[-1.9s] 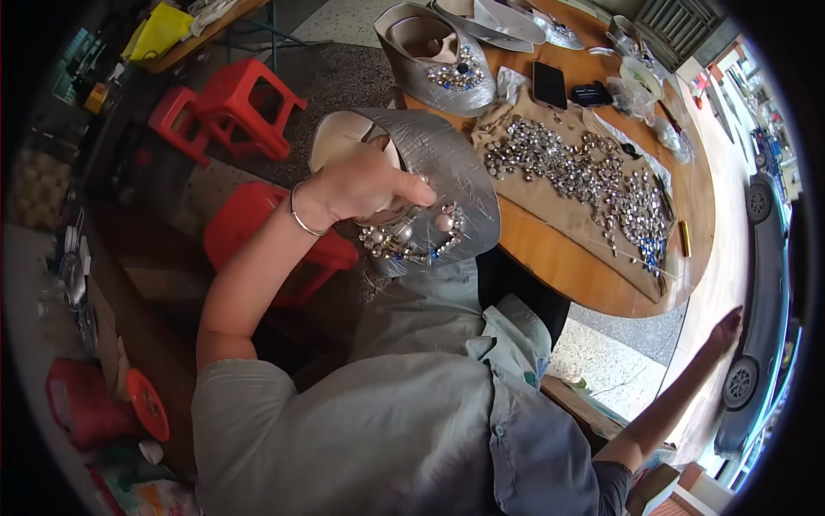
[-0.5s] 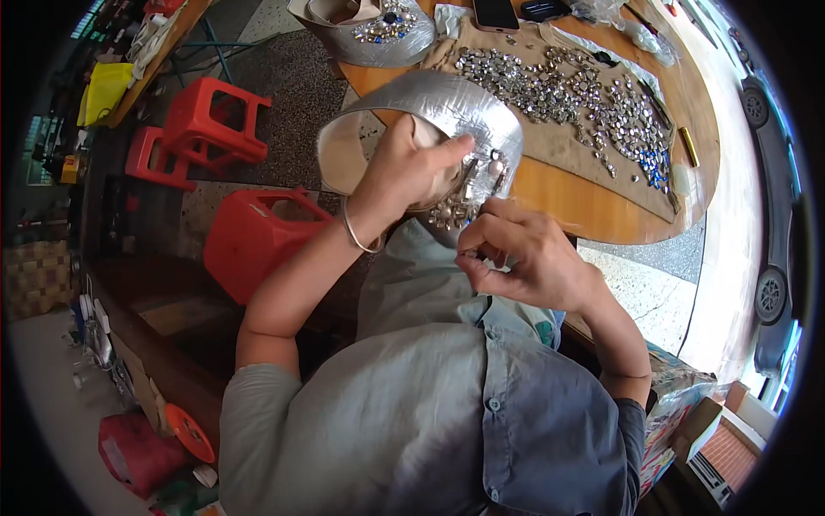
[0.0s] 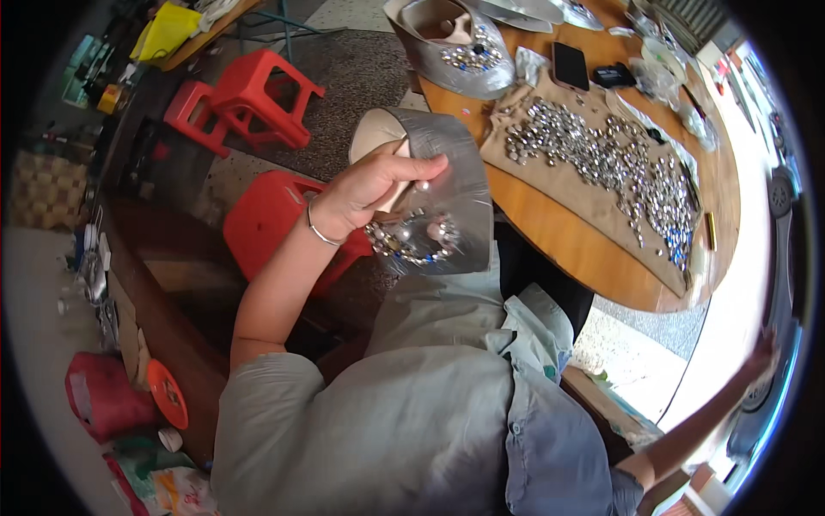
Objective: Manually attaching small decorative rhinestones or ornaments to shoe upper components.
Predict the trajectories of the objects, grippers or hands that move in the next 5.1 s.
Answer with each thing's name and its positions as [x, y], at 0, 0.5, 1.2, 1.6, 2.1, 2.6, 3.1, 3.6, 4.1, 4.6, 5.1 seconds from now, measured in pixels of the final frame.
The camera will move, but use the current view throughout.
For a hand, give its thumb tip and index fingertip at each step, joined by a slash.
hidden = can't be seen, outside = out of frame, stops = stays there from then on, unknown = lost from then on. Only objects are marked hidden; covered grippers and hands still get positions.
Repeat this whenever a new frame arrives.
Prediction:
silver shoe upper with rhinestones: [436, 187] [439, 188] [518, 215] [527, 232] [529, 239] [501, 215] [196, 123] [486, 168] [485, 175] [488, 176] [492, 176]
sewing needle with thread: hidden hidden hidden hidden hidden [519, 258] [529, 253] [541, 247] [547, 251] stops
left hand: [430, 162]/[436, 156] [447, 188]/[454, 157] [527, 279]/[533, 222] [526, 283]/[540, 221] [536, 274]/[548, 220] [524, 277]/[536, 231] [262, 136]/[245, 132] [527, 237]/[517, 212] [518, 248]/[522, 205] [534, 254]/[531, 214] [534, 252]/[535, 216]
right hand: [763, 306]/[768, 297] [754, 304]/[759, 292] [544, 269]/[535, 260] [545, 268]/[536, 258] [537, 280]/[540, 250] [534, 270]/[531, 265] [757, 312]/[757, 324] [567, 269]/[567, 252] [567, 276]/[571, 254] stops

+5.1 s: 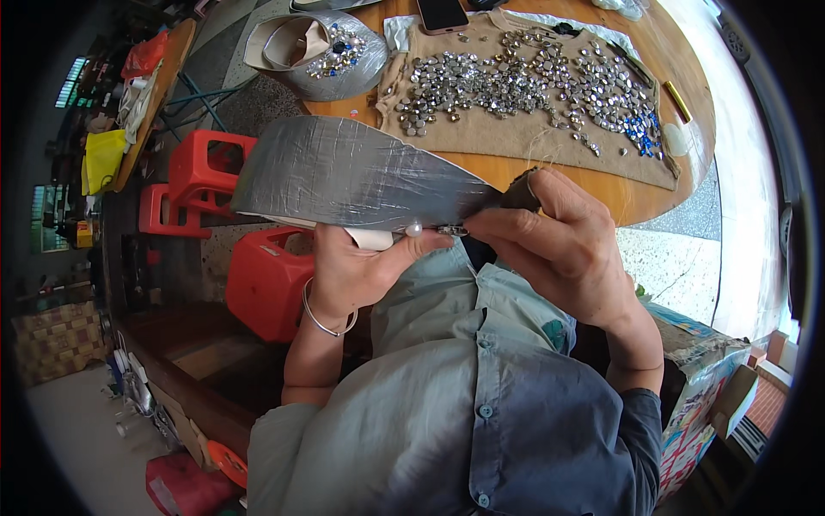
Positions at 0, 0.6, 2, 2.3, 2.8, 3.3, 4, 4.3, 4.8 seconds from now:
silver shoe upper with rhinestones: [363, 181] [365, 181] [442, 205] [433, 213] [333, 186] [241, 216] [383, 181] [379, 185] [371, 239]
sewing needle with thread: [462, 228] [462, 230] [479, 232] [473, 219] hidden hidden [443, 179] [441, 180] [515, 134]
left hand: [446, 235]/[430, 197] [442, 238]/[429, 198] [449, 184]/[451, 194] [455, 183]/[462, 186] [311, 170]/[314, 153] [216, 212]/[221, 200] [424, 190]/[407, 167] [425, 192]/[408, 169] [423, 226]/[432, 204]
right hand: [502, 242]/[483, 219] [500, 244]/[486, 224] [526, 255]/[492, 238] [514, 240]/[483, 224] [775, 222]/[773, 214] [776, 269]/[772, 266] [465, 195]/[453, 177] [463, 197]/[453, 179] [525, 163]/[520, 113]

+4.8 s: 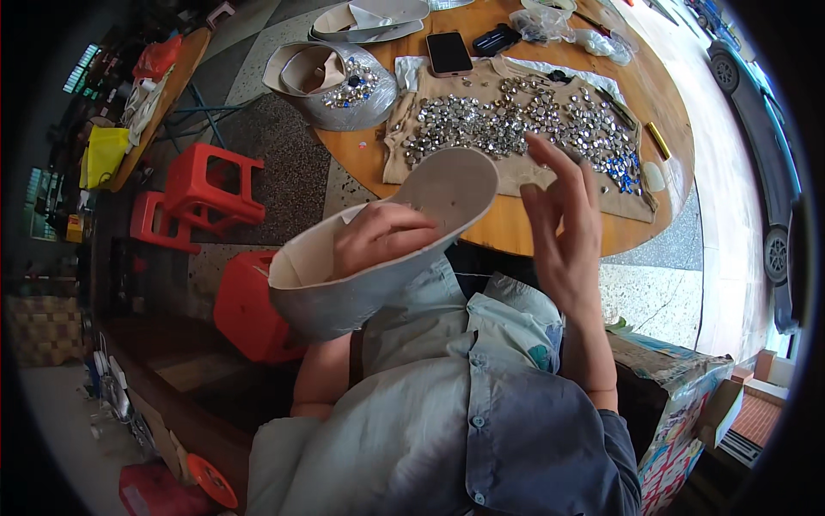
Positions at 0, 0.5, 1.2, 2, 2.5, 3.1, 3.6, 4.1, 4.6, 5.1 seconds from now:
silver shoe upper with rhinestones: [380, 258] [391, 209] [426, 229] [473, 253] [476, 254] [474, 254] [479, 264] [477, 264] [413, 238] [248, 249]
sewing needle with thread: [511, 172] [557, 146] [681, 200] hidden hidden hidden hidden hidden [463, 247] [520, 217]
left hand: [427, 249]/[437, 229] [422, 247]/[421, 222] [383, 217]/[404, 195] [480, 255]/[481, 223] [477, 256]/[482, 236] [482, 259]/[484, 231] [485, 267]/[489, 239] [486, 262]/[490, 237] [463, 257]/[461, 248] [248, 232]/[241, 226]
right hand: [519, 196]/[518, 153] [566, 146]/[553, 142] [694, 211]/[690, 200] [489, 280]/[494, 240] [491, 281]/[489, 248] [495, 285]/[485, 248] [509, 271]/[503, 243] [506, 275]/[494, 241] [480, 249]/[471, 243] [760, 341]/[758, 337]

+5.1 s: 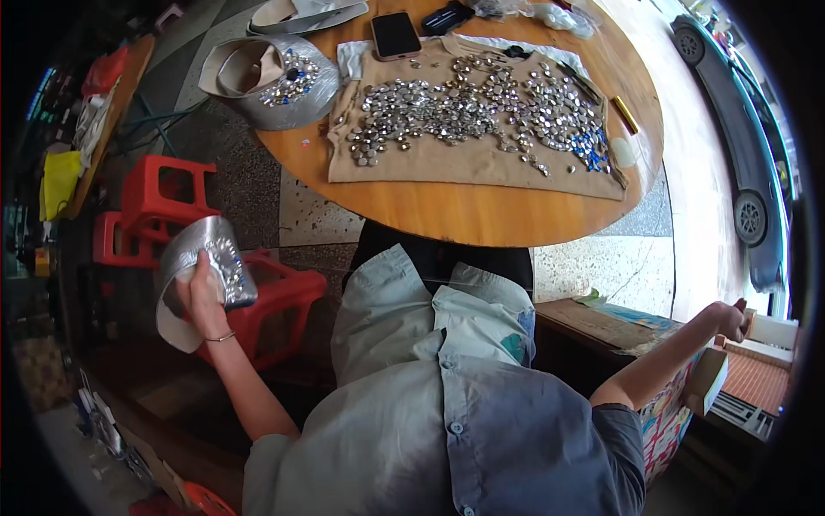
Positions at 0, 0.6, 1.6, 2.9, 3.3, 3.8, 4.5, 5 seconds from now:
silver shoe upper with rhinestones: [206, 268] [335, 259] [336, 276] [348, 274] [344, 277] [373, 235] [365, 229] [314, 219]
sewing needle with thread: [482, 209] [535, 174] [538, 166] [531, 163] [484, 193] [418, 252] [424, 265] [411, 249]
small silver rhinestone: hidden [540, 163] [540, 163] [530, 164] [477, 191] [406, 257] [418, 264] hidden
left hand: [203, 250]/[196, 244] [314, 244]/[302, 239] [309, 268]/[309, 260] [320, 266]/[319, 255] [341, 284]/[334, 265] [407, 268]/[399, 245] [405, 250]/[408, 243] [341, 223]/[290, 195]
right hand: [744, 311]/[741, 307] [541, 184]/[543, 176] [546, 173]/[548, 167] [538, 175]/[537, 163] [502, 209]/[493, 190] [450, 272]/[429, 255] [438, 261]/[432, 251] unknown

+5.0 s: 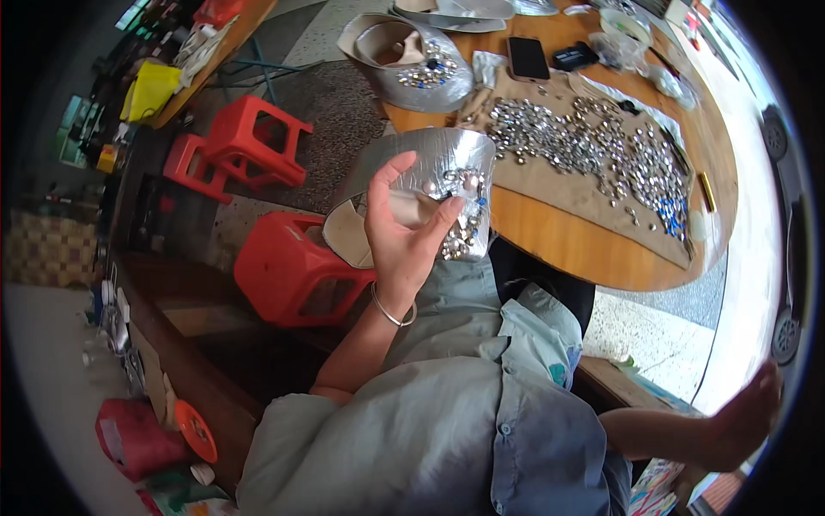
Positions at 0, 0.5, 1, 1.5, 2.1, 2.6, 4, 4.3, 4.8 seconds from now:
silver shoe upper with rhinestones: [432, 191] [309, 176] [464, 178] [468, 184] [430, 164] [492, 172] [511, 222] [517, 226] [495, 219]
sewing needle with thread: [517, 244] [511, 225] [505, 207] [502, 207] [571, 181] [610, 167] hidden hidden hidden
left hand: [457, 203]/[415, 163] [297, 162]/[286, 152] [473, 198]/[450, 153] [482, 210]/[452, 158] [476, 211]/[489, 196] [492, 228]/[510, 198] [513, 255]/[527, 202] [517, 256]/[532, 205] [511, 253]/[523, 206]

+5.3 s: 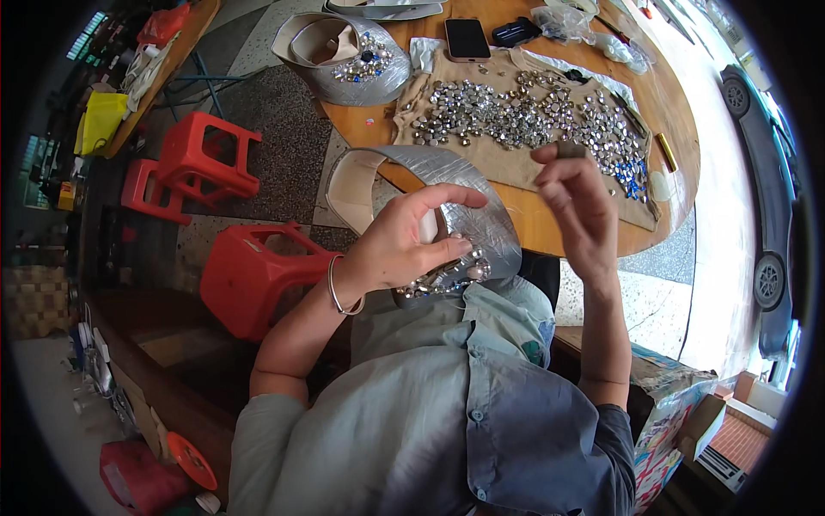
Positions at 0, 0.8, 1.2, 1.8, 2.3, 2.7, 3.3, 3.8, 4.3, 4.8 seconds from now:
silver shoe upper with rhinestones: [445, 217] [297, 206] [420, 169] [421, 171] [414, 167] [418, 168] [425, 174] [411, 235] [428, 218] [434, 215]
sewing needle with thread: [539, 178] [689, 210] [469, 243] [480, 246] [488, 250] [489, 250] [489, 252] [472, 255] [455, 257] [457, 261]
left hand: [469, 247]/[478, 199] [321, 213]/[319, 184] [447, 236]/[453, 184] [450, 249]/[464, 201] [459, 252]/[483, 217] [465, 256]/[482, 225] [461, 261]/[478, 216] [444, 257]/[454, 197] [442, 264]/[447, 178] [435, 274]/[439, 190]
right hand: [529, 199]/[529, 189] [710, 217]/[709, 205] [491, 266]/[484, 242] [509, 260]/[498, 239] [517, 259]/[507, 244] [517, 258]/[510, 246] [518, 258]/[512, 246] [486, 257]/[477, 245] [478, 266]/[471, 255] [490, 273]/[472, 258]

